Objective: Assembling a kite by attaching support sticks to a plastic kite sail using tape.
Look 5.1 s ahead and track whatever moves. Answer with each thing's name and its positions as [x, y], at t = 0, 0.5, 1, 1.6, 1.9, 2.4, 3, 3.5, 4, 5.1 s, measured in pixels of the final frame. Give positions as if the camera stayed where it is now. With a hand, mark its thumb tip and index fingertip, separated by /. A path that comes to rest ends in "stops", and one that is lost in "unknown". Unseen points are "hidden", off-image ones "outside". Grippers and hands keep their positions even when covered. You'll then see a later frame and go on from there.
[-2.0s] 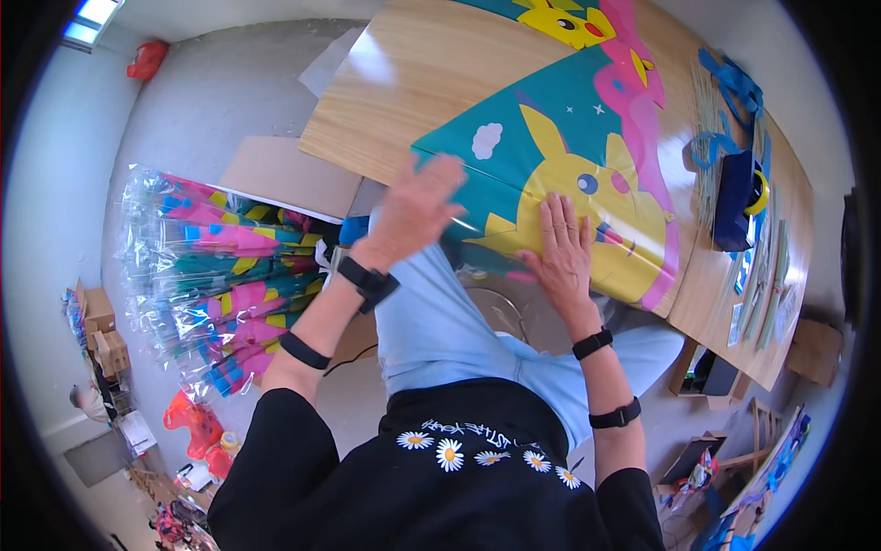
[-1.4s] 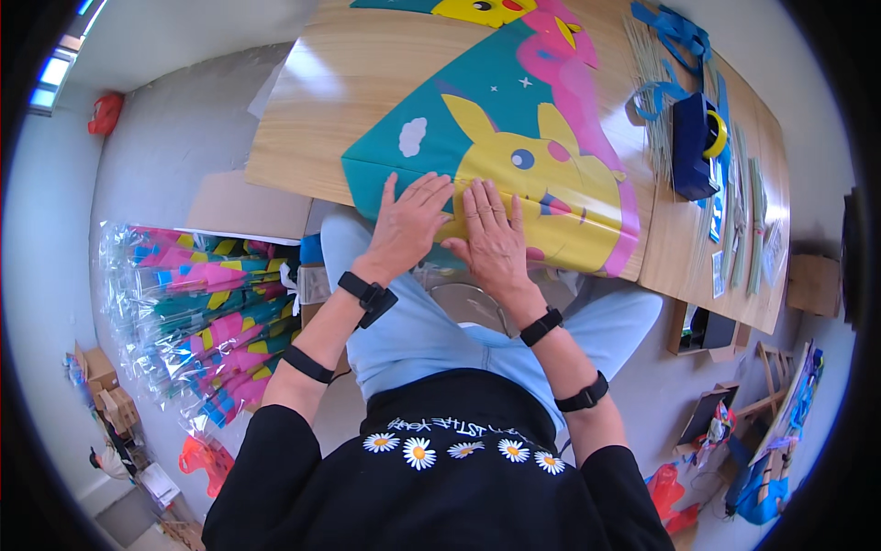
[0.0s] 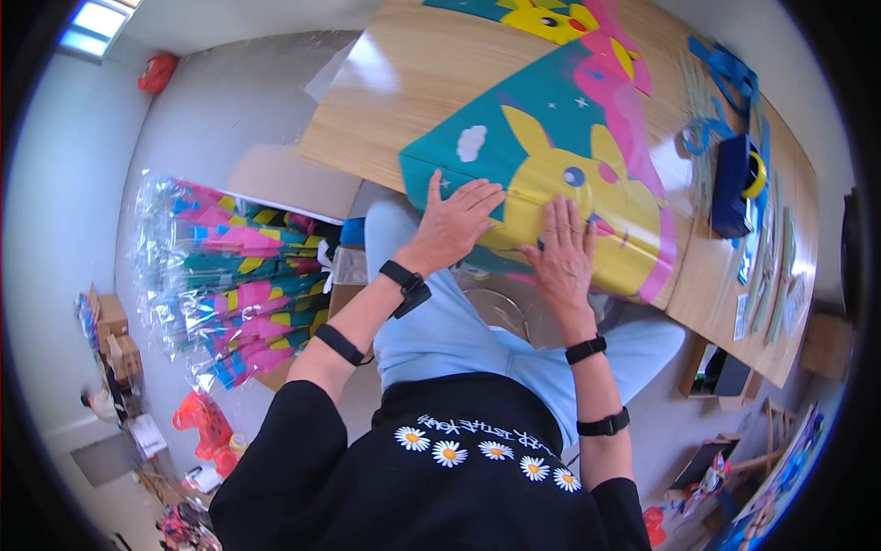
thin white support stick: hidden hidden hidden hidden hidden hidden hidden [693, 325] [571, 265] [595, 238]
blue plastic ribbon strip: hidden hidden hidden [768, 216] [768, 216] [768, 216] [768, 216] [768, 216] [768, 216] [784, 281]
left hand: [484, 224]/[499, 194] [385, 177]/[383, 154] [478, 227]/[487, 190] [631, 539]/[732, 409] unknown
right hand: [524, 247]/[551, 204] [522, 245]/[550, 203] [546, 247]/[585, 214] [722, 273]/[728, 278] [726, 272]/[725, 273] [735, 297]/[736, 298] [746, 345]/[744, 350] [696, 409]/[696, 409] [642, 318]/[646, 316] [797, 258]/[798, 262]

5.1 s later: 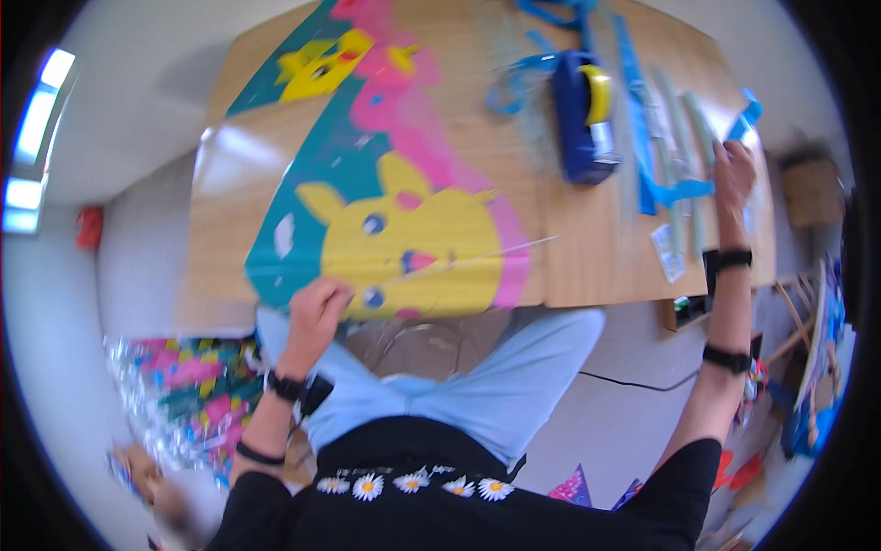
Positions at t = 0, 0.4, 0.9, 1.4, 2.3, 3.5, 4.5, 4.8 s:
thin white support stick: [427, 266] [365, 264] [362, 259] [366, 260] [382, 259] [617, 144] hidden hidden
blue plastic ribbon strip: [713, 176] [697, 132] stops
left hand: [344, 296]/[345, 295] [341, 265]/[341, 262] [323, 269]/[321, 263] [330, 261]/[329, 258] [326, 264]/[326, 265] [381, 294]/[386, 279] [380, 305]/[381, 294] [373, 310]/[374, 299]
right hand: [717, 142]/[722, 145] [499, 252]/[485, 234] [464, 259]/[456, 254] [446, 261]/[441, 255] [509, 258]/[508, 250] [617, 213]/[618, 215] [621, 233]/[626, 237] [622, 232]/[625, 234]

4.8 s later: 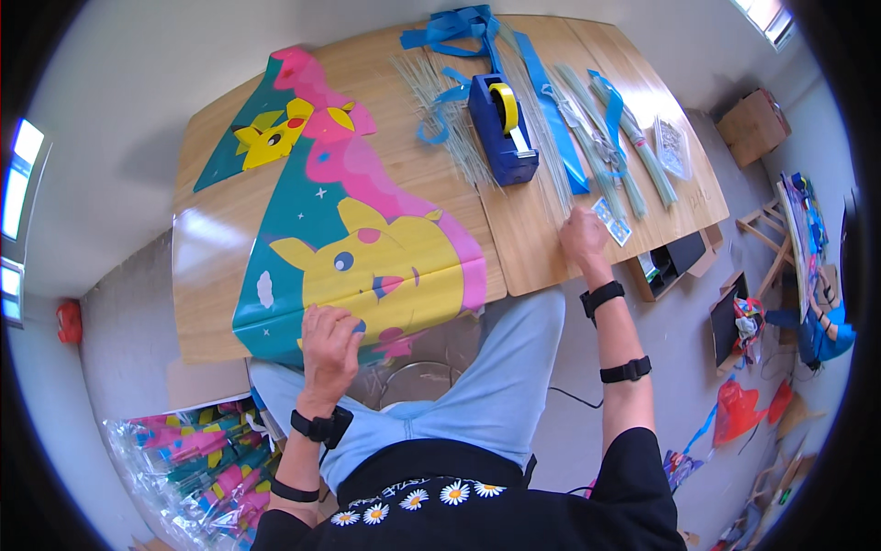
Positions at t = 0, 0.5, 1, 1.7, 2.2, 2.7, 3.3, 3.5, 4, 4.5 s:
thin white support stick: [545, 154] [472, 190] [341, 296] [350, 293] stops
left hand: [358, 337]/[357, 326] [309, 316]/[305, 305] [295, 315]/[293, 309] [317, 305]/[316, 305] [316, 306]/[313, 306] [316, 306]/[313, 306] [315, 306]/[313, 305] [315, 306]/[312, 304] [301, 308]/[299, 307] [302, 308]/[301, 308]
right hand: [569, 220]/[572, 222] [507, 264]/[507, 264] [424, 287]/[417, 285] [429, 284]/[422, 280] [442, 311]/[440, 297] stops

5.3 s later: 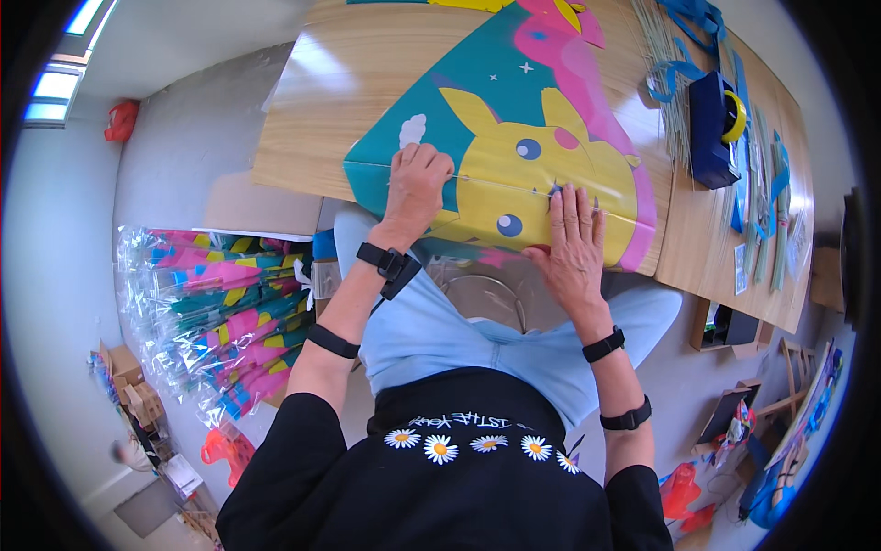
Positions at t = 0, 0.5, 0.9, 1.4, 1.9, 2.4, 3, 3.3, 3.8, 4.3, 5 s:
thin white support stick: hidden hidden hidden hidden hidden hidden hidden hidden [722, 154] [734, 197] [582, 191]
left hand: [444, 174]/[446, 173] [441, 215]/[436, 180] [385, 202]/[358, 166] [468, 239]/[450, 174] [458, 236]/[449, 174] [457, 236]/[450, 172] [455, 234]/[441, 170] [454, 236]/[440, 170] [447, 238]/[436, 180] [552, 205]/[559, 189] [591, 207]/[590, 216]

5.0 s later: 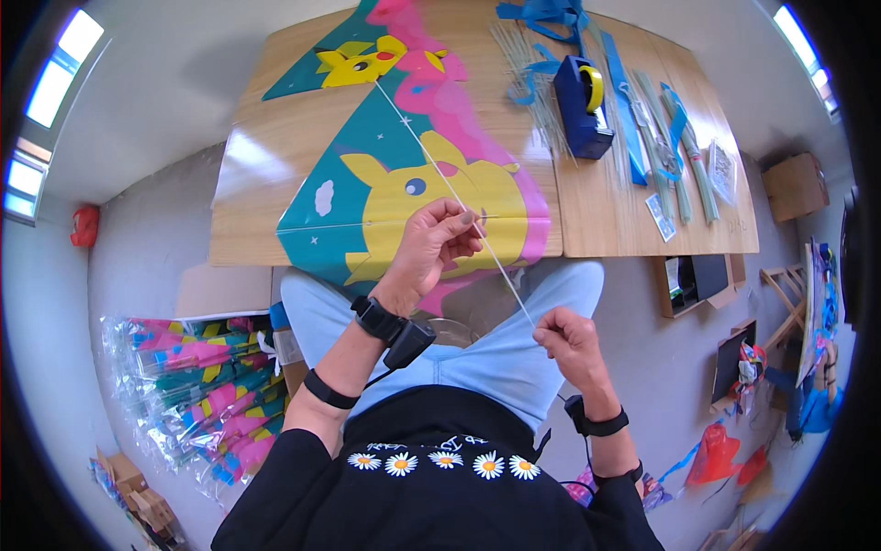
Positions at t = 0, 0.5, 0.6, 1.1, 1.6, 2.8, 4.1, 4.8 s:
thin white support stick: [458, 201] [482, 226] [489, 235] [495, 237] [564, 236] [590, 190] [595, 258] [578, 197]
strip of clear tape: hidden hidden hidden [597, 133] [623, 198] [616, 236] [605, 258] [596, 249]
left hand: [465, 210]/[469, 218] [484, 236]/[482, 242] [489, 246]/[487, 252] [495, 252]/[493, 258] [563, 228]/[560, 234] [590, 162]/[588, 159] [594, 241]/[591, 245] [580, 184]/[577, 191]
right hand: [538, 334]/[543, 336] [610, 192]/[608, 188] [615, 148]/[617, 144] [601, 124]/[603, 128] [659, 267]/[652, 270] [624, 400]/[625, 400] [613, 413]/[614, 409] [616, 405]/[617, 403]

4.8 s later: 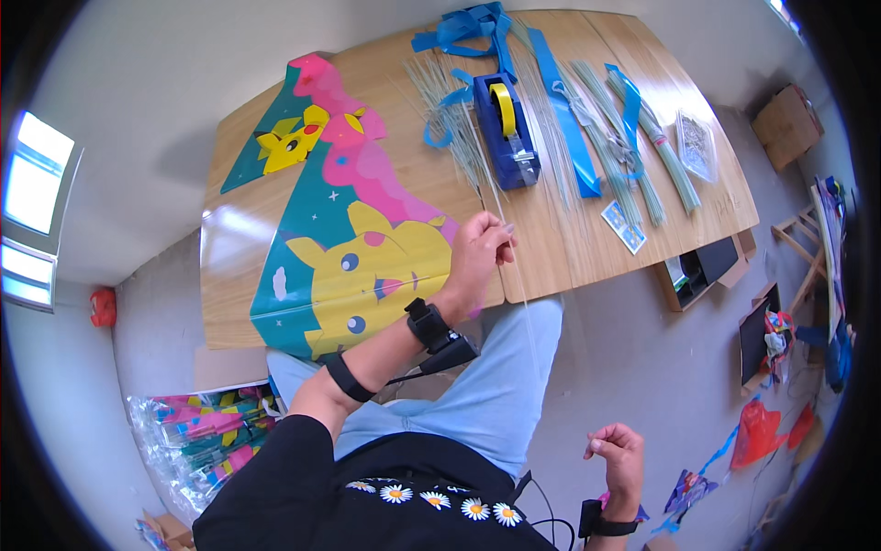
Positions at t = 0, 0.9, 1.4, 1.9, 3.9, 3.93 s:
strip of clear tape: [555, 282] [551, 292] [553, 306] [417, 322] [332, 297] [333, 297]
left hand: [509, 226]/[507, 235] [523, 173]/[523, 178] [521, 186]/[517, 187] [249, 271]/[245, 258] [244, 315]/[240, 315] [246, 314]/[241, 313]
right hand: [595, 444]/[596, 442] [574, 439]/[575, 435] [580, 442]/[583, 439] [574, 382]/[576, 379] [457, 261]/[458, 263] [457, 261]/[457, 262]

